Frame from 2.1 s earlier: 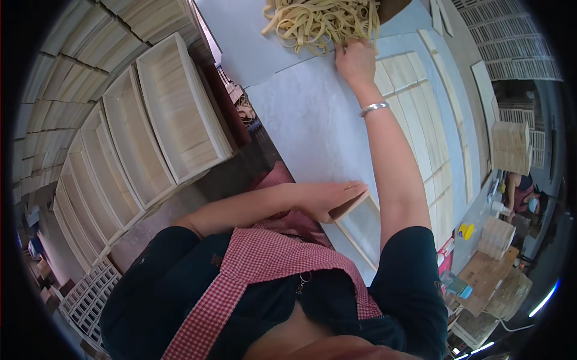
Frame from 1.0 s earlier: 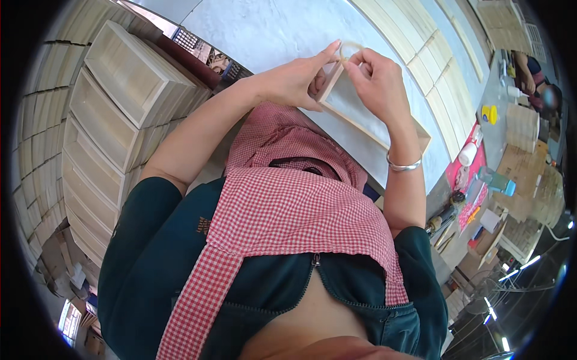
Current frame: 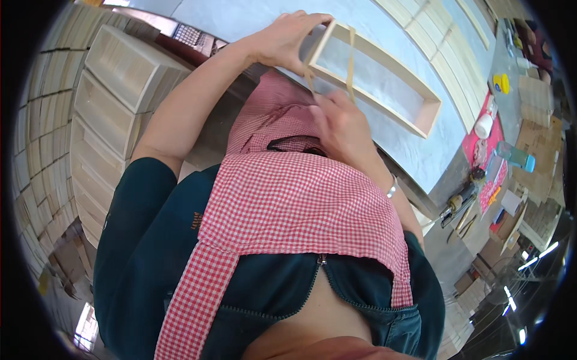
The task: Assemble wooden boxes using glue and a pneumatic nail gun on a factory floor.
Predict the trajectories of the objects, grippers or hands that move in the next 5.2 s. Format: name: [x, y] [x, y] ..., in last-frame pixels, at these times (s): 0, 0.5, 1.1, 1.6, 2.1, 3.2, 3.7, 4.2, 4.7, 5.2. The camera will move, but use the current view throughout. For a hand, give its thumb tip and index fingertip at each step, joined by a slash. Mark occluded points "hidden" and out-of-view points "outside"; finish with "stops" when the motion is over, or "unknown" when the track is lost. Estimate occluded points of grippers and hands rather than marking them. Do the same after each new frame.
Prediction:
rectangular wooden box frame: [374, 79] [366, 75] [365, 76] [361, 75] [364, 77] [374, 72] stops
white glue bottle with red nozzle: [485, 123] [485, 123] [485, 123] [485, 123] [485, 123] [485, 123] [498, 146] [436, 104] [382, 83] [385, 71]
left hand: [305, 70]/[326, 19] [296, 70]/[321, 17] [294, 51]/[300, 35] [285, 56]/[290, 40] [288, 57]/[287, 45] [431, 150]/[447, 140] [406, 166]/[424, 154] [359, 120]/[374, 111] [355, 117]/[367, 109] [355, 116]/[365, 110]
right hand: [321, 111]/[325, 112] [427, 125]/[433, 106] [419, 122]/[426, 103] [423, 126]/[433, 113] [414, 132]/[411, 120] [476, 115]/[485, 127] [496, 137]/[494, 152] [445, 118]/[453, 111] [386, 87]/[405, 73] [390, 70]/[407, 63]

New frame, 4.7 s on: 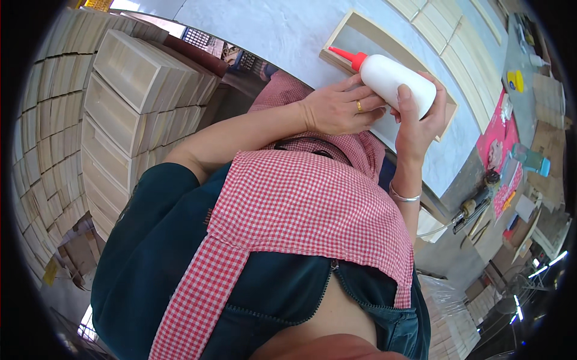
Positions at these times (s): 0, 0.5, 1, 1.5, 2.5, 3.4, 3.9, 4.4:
white glue bottle with red nozzle: [395, 83] [398, 71] [411, 50] [434, 72] [477, 146] [459, 167] [391, 88] [434, 137]
left hand: [367, 118]/[380, 110] [368, 118]/[378, 111] [367, 119]/[376, 112] [366, 120]/[374, 111] [360, 121]/[366, 107] [361, 123]/[370, 110] [361, 125]/[370, 108] [361, 124]/[373, 106]
right hand: [399, 87]/[419, 73] [402, 69]/[421, 63] [414, 46]/[431, 52] [444, 68]/[452, 75] [486, 147]/[485, 153] [464, 166]/[466, 164] [396, 88]/[416, 83] [442, 136]/[453, 133]

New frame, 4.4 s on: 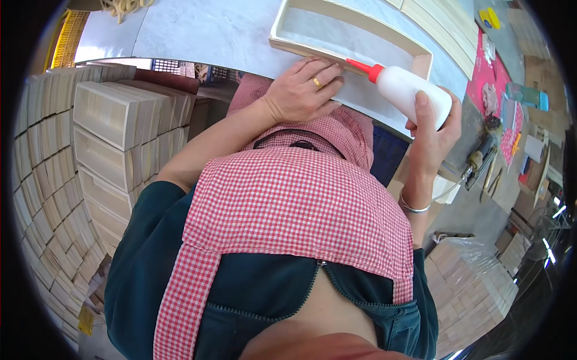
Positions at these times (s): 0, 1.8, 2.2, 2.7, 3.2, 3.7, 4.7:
white glue bottle with red nozzle: [412, 95] hidden [487, 82] stops
wide wooden panel: hidden [425, 239] [397, 233] [462, 238] [362, 53] [346, 44] [366, 53]
left hand: [337, 102]/[343, 80] [303, 84]/[309, 64] [307, 79]/[315, 59] [310, 87]/[322, 76] [267, 57]/[257, 39] [269, 45]/[266, 33] [259, 47]/[256, 39]
right hand: [420, 92]/[433, 86] [492, 142]/[488, 141] [382, 224]/[374, 235] [434, 223]/[434, 233] [415, 98]/[423, 66] [399, 82]/[399, 54] [415, 100]/[416, 101]

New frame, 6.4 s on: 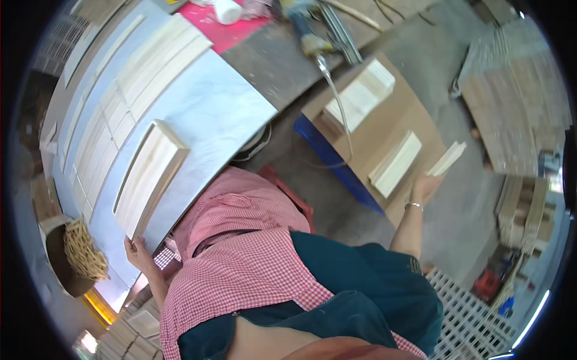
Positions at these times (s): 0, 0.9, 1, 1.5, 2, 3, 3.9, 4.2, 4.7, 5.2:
bunch of thin wooden strips: [447, 159] outside outside outside [328, 4] stops
narrow wooden strip: hidden hidden hidden outside [137, 136] [132, 162] [134, 162] stops
left hand: [134, 239]/[132, 234] [142, 245]/[133, 237] [141, 243]/[132, 235] [136, 246]/[130, 240] [103, 206]/[85, 197] [115, 204]/[113, 198] [113, 202]/[116, 199] [115, 202]/[117, 200] [116, 214]/[119, 209] [117, 218]/[122, 212]
right hand: [430, 169]/[441, 166] [360, 3]/[364, 2] [362, 4]/[367, 4] [366, 6]/[367, 6] [175, 112]/[153, 110] [158, 109]/[156, 106] [158, 102]/[161, 101] [162, 101]/[166, 99] [176, 105]/[176, 103] [172, 118]/[170, 116]

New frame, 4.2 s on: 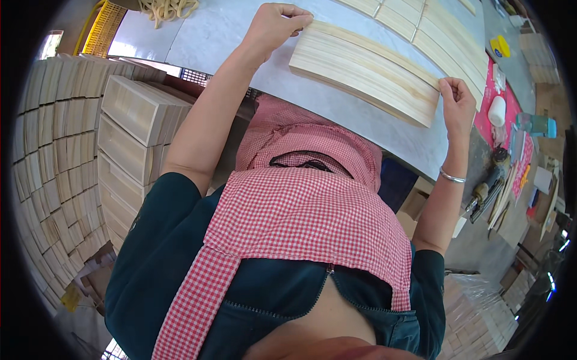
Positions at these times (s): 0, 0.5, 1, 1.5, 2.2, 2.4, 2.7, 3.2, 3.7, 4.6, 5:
wide wooden panel: [363, 77] [363, 77] [363, 77] [372, 78] [370, 74] [369, 76] [369, 78] [376, 79] [377, 75] [372, 73] [369, 72]
narrow wooden strip: [377, 49] [373, 50] [374, 52] [391, 58] [381, 51] [382, 52] [380, 52] [385, 55] [386, 53] [382, 52] [379, 50]
left hand: [313, 20]/[310, 19] [297, 24]/[296, 24] [293, 27]/[294, 29] [381, 101]/[400, 60] [394, 115]/[419, 81] [392, 114]/[423, 82] [394, 114]/[421, 80] [394, 113]/[422, 78] [392, 113]/[422, 81] [394, 114]/[426, 83] [397, 116]/[423, 83]
right hand: [442, 82]/[441, 82] [441, 99]/[439, 95] [436, 101]/[435, 96] [432, 101]/[433, 96] [431, 100]/[433, 96] [431, 101]/[433, 97] [430, 123]/[432, 118] [420, 131]/[421, 126] [432, 97]/[433, 93] [428, 93]/[433, 89] [428, 97]/[433, 94]

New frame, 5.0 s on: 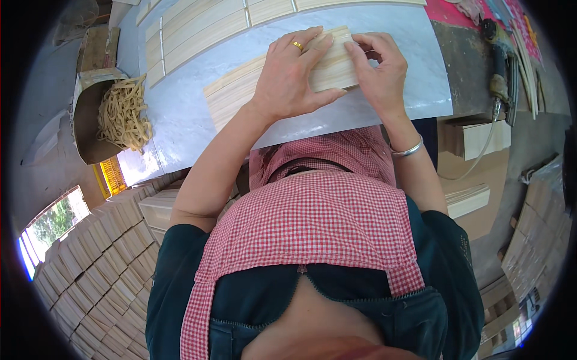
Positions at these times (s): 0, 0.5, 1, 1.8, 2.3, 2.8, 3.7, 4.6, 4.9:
yellow pneumatic nail gun: [499, 63] [499, 63] [499, 63] [499, 63] [499, 63] [499, 63] [511, 54] [430, 98] [427, 88]
left hand: [339, 91]/[332, 41] [340, 91]/[334, 41] [339, 90]/[332, 45] [335, 89]/[327, 57] [337, 89]/[327, 58] [343, 86]/[331, 56] [353, 85]/[335, 51] [365, 77]/[350, 47] [361, 76]/[347, 46]
right hand: [350, 47]/[352, 39] [354, 45]/[353, 40] [353, 50]/[353, 41] [357, 56]/[353, 42] [365, 89]/[366, 73] [372, 88]/[369, 79] [502, 59]/[508, 72] [430, 121]/[443, 120] [427, 112]/[438, 109]

